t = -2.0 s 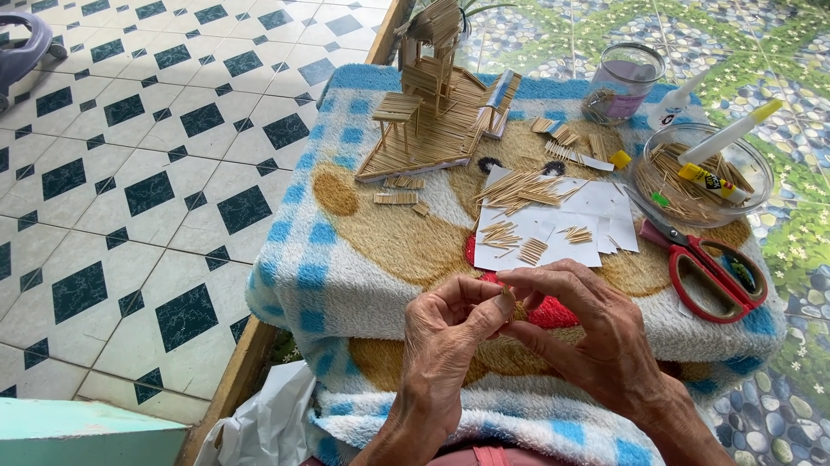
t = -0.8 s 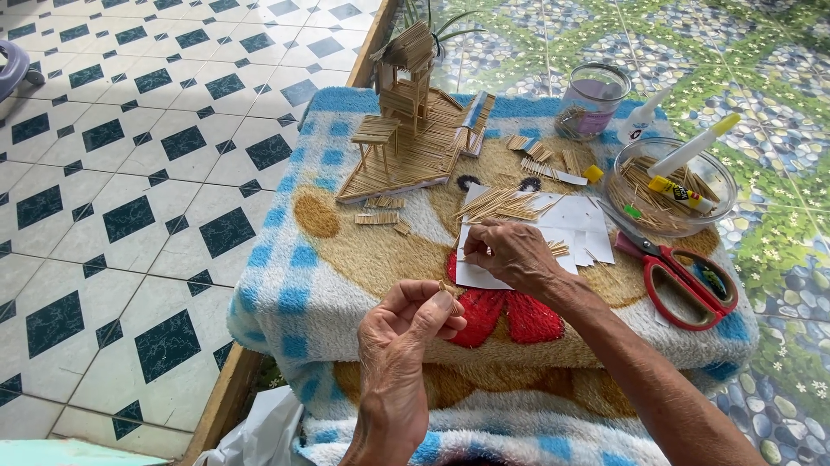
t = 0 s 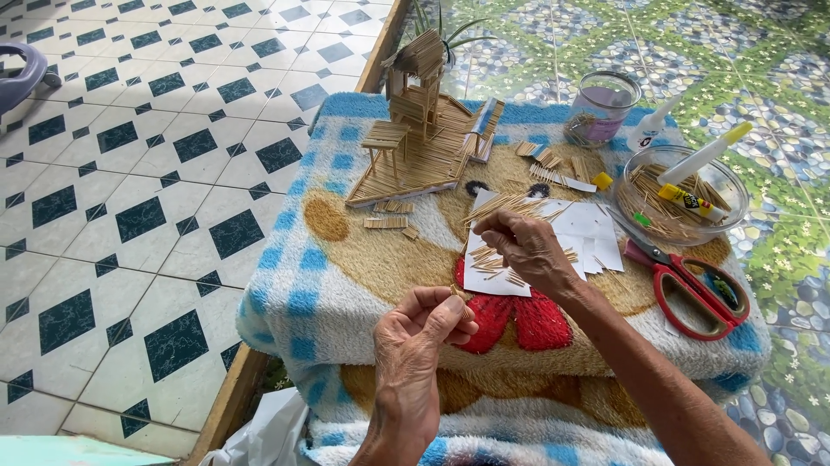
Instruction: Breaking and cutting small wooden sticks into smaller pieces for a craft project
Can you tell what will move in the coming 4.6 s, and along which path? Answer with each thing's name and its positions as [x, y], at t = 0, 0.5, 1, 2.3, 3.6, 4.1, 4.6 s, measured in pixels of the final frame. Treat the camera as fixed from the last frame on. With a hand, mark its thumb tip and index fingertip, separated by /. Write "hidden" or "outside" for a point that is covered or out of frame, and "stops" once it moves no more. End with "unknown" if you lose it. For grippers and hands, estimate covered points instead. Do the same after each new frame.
small wooden stick panel: [458, 293] [467, 300] [474, 302] [474, 303] [480, 309] stops
short thin wooden stick: [472, 223] [467, 297] [483, 306] hidden hidden hidden hidden
left hand: [460, 301]/[459, 299] [463, 301]/[463, 301] [476, 308]/[474, 307] [474, 311]/[474, 310] [485, 316]/[484, 316] stops
right hand: [484, 238]/[477, 231] [480, 320]/[493, 314] [494, 317]/[493, 312] [483, 329]/[488, 319] [472, 349]/[481, 290] [474, 352]/[481, 290] [479, 346]/[486, 285]

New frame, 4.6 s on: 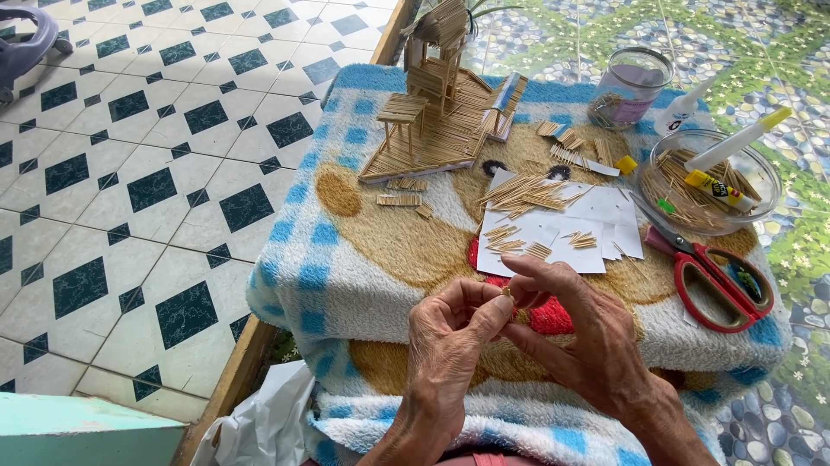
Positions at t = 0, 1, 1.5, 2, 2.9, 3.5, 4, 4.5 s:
small wooden stick panel: [507, 293] [503, 288] [522, 307] [539, 315] [557, 338] [564, 353] [562, 356] [566, 337]
red-handled scissors: [699, 261] [699, 261] [698, 256] [685, 329] [620, 357] [627, 375] [623, 372] [692, 297]
left hand: [510, 299]/[508, 300] [507, 296]/[506, 301] [525, 310]/[522, 314] [540, 324]/[536, 319] [548, 348]/[547, 337] [550, 368]/[554, 353] [549, 384]/[557, 355] [567, 343]/[559, 345]
right hand: [499, 325]/[511, 263] [565, 293]/[567, 248] [703, 284]/[714, 259] [668, 367]/[676, 332] [597, 422]/[618, 343] [603, 414]/[639, 371] [594, 425]/[623, 361] [676, 322]/[691, 302]

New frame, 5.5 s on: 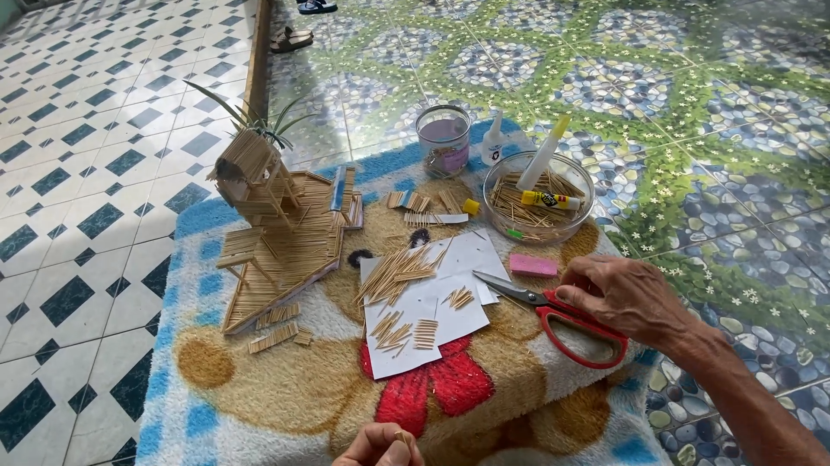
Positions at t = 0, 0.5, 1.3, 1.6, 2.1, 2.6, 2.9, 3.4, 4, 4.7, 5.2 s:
small wooden stick panel: outside [431, 465] outside outside outside outside outside outside hidden hidden hidden
pink sanding block: [533, 265] [489, 349] [463, 436] [469, 446] [481, 450] [470, 465] [467, 426] [477, 371] [528, 299] [527, 291] [527, 268]
right hand: [559, 292]/[564, 291] [495, 384]/[477, 344] outside/[430, 446] outside/[433, 452] [482, 465]/[449, 429] outside/[443, 447] outside/[442, 444] [481, 407]/[457, 376] [531, 315]/[522, 285] [525, 303]/[518, 275] [516, 274]/[515, 250]

